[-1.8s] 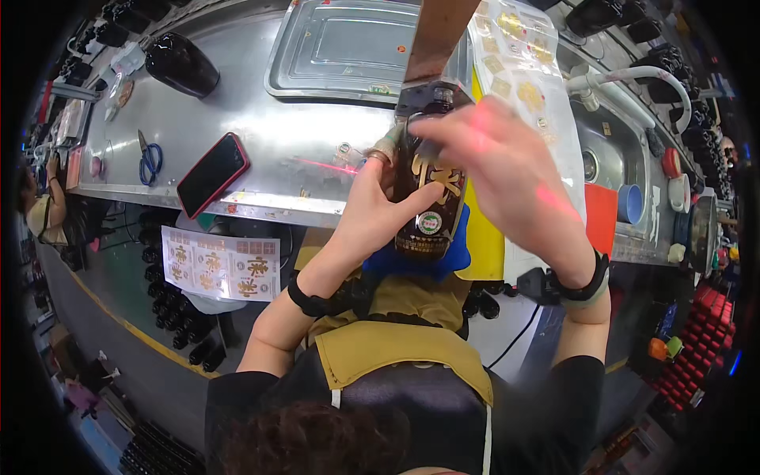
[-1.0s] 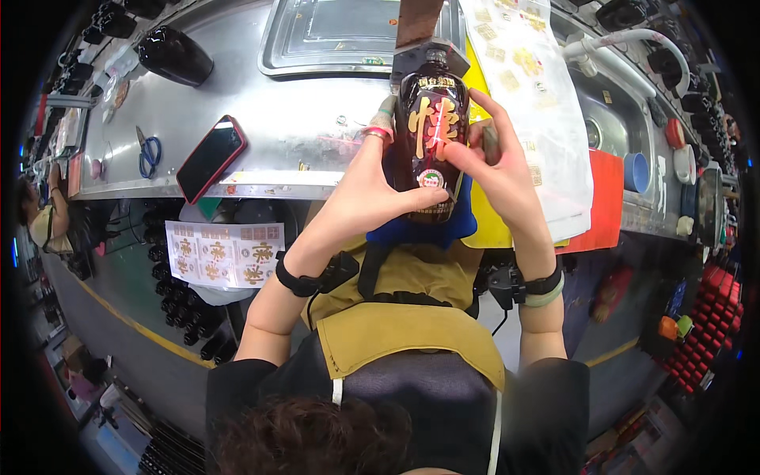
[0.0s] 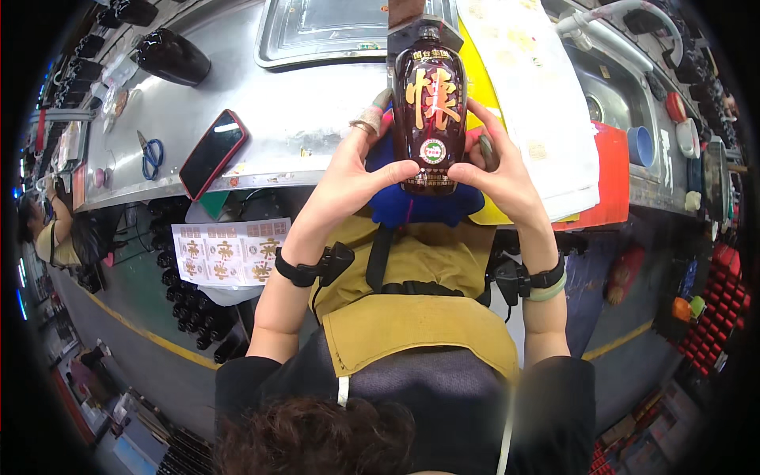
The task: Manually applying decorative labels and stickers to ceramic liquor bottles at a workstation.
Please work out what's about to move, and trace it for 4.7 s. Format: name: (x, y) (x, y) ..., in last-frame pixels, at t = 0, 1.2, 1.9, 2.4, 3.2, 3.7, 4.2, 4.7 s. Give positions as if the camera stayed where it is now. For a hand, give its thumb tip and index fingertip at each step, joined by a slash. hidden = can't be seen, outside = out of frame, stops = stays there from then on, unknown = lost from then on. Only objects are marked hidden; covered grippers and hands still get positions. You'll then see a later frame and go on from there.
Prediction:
dark green scraper card: (488, 152) (491, 150) (490, 150) (461, 167) (457, 179) (432, 168) (497, 91) (490, 101)
left hand: (414, 164)/(382, 103) (409, 160)/(383, 103) (436, 237)/(410, 151) (429, 230)/(397, 168) (405, 193)/(391, 131) (401, 193)/(386, 134) (417, 109)/(372, 65) (400, 47)/(427, 63)
right hand: (444, 174)/(465, 105) (451, 166)/(466, 104) (495, 147)/(500, 116) (481, 158)/(488, 138) (458, 172)/(463, 150) (439, 176)/(409, 167) (500, 88)/(498, 73) (482, 64)/(472, 59)

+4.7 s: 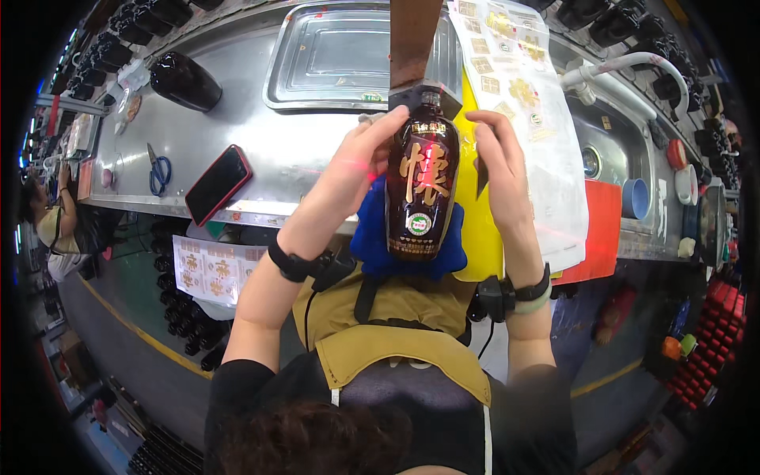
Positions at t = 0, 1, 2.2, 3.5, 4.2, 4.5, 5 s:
dark green scraper card: (481, 169) (475, 145) (472, 126) (479, 141) (479, 141) (476, 156) (451, 184)
left hand: (399, 111)/(425, 125) (415, 127)/(418, 118) (438, 149)/(424, 107) (422, 125)/(420, 111) (417, 124)/(418, 113) stops
right hand: (477, 132)/(469, 124) (431, 144)/(447, 118) (429, 119)/(441, 115) (440, 131)/(447, 122) (441, 134)/(446, 124) (479, 133)/(470, 116) (455, 163)/(458, 148)

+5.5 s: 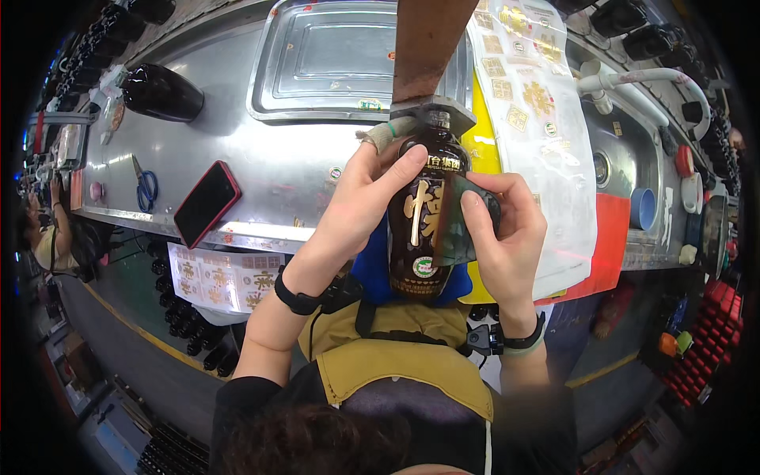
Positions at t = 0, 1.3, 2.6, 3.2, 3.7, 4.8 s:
dark green scraper card: (461, 218) (477, 191) (484, 190) (470, 195) (431, 178) (459, 262)
left hand: (420, 149)/(421, 128) (418, 159)/(406, 118) (442, 242)/(407, 179) (442, 278)/(404, 196) (309, 269)/(377, 186) (416, 319)/(397, 260)
right hand: (466, 198)/(469, 180) (485, 159)/(486, 146) (491, 169)/(498, 162) (487, 198)/(487, 161) (449, 216)/(436, 195) (462, 257)/(477, 241)

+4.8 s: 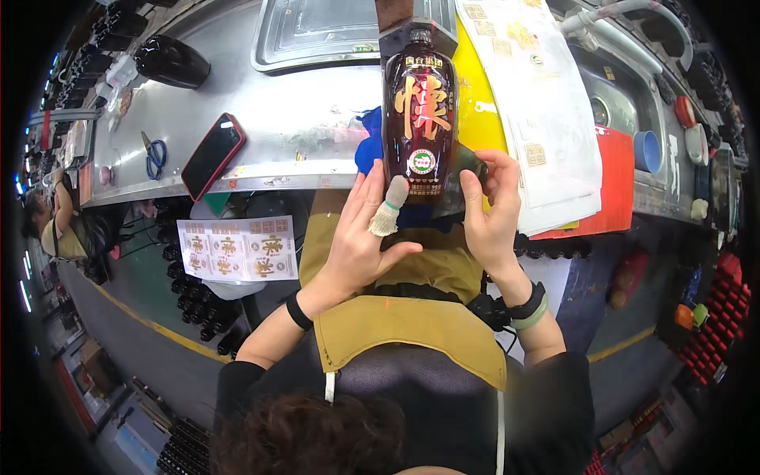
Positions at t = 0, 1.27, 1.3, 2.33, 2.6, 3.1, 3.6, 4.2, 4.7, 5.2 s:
dark ceramic bottle with gold label: (420, 119) (419, 117) (419, 117) (419, 100) (421, 101) (428, 107) (426, 112) (425, 113) (425, 105) (421, 113)
dark green scraper card: (461, 180) (494, 139) (494, 134) (503, 121) (498, 115) (485, 92) (478, 92) (476, 80) (481, 78) (484, 80)
left hand: (423, 247)/(397, 178) (396, 184)/(372, 124) (399, 186)/(371, 122) (464, 200)/(451, 118) (471, 179)/(439, 115) (456, 153)/(414, 90) (447, 157)/(402, 100) (446, 154)/(397, 113) (451, 144)/(409, 100) (430, 162)/(400, 112)
right hand: (464, 174)/(477, 157) (502, 128)/(513, 115) (507, 124)/(518, 110) (518, 108)/(518, 95) (512, 102)/(511, 87) (459, 80)/(475, 65) (438, 84)/(452, 72) (431, 74)/(448, 71) (455, 65)/(452, 71) (454, 69)/(454, 66)

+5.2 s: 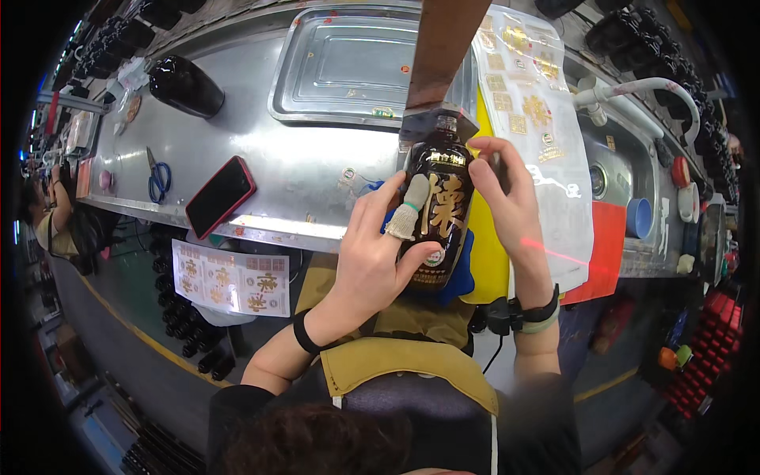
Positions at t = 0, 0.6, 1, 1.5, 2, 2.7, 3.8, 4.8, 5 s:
dark green scraper card: (499, 172) (459, 221) (428, 257) (418, 258) (407, 260) hidden (450, 149) (492, 159) (490, 160)
left hand: (438, 248)/(416, 198) (332, 221)/(319, 174) (335, 233)/(325, 180) (354, 244)/(350, 190) (351, 253)/(350, 190) (415, 271)/(391, 200) (428, 211)/(396, 147) (432, 145)/(443, 138) (432, 147)/(441, 139)
right hand: (473, 160)/(472, 152) (431, 274)/(402, 254) (423, 301)/(404, 285) (424, 276)/(416, 264) (433, 269)/(417, 253) (466, 278)/(443, 278) (460, 145)/(446, 129) (453, 152)/(462, 147) (451, 154)/(466, 152)

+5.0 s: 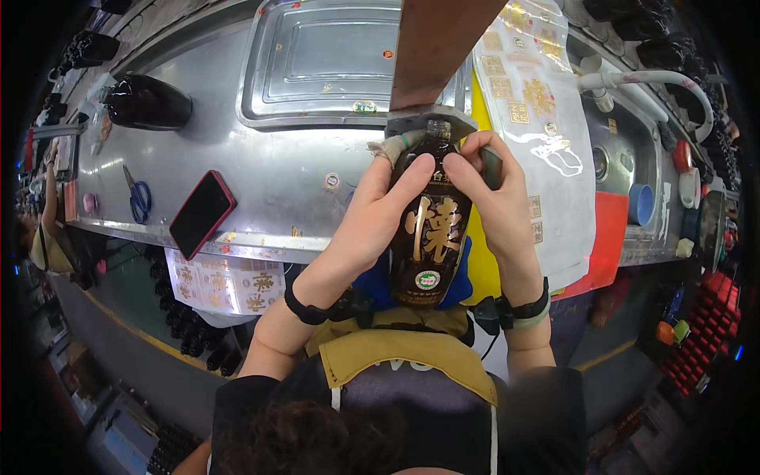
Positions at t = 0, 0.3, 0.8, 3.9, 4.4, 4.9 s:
dark green scraper card: (490, 167) (493, 166) (503, 198) hidden hidden hidden
left hand: (423, 157)/(433, 140) (414, 167)/(427, 138) (446, 269)/(435, 208) unknown
right hand: (446, 162)/(462, 156) (447, 161)/(461, 153) (515, 163)/(485, 148) unknown

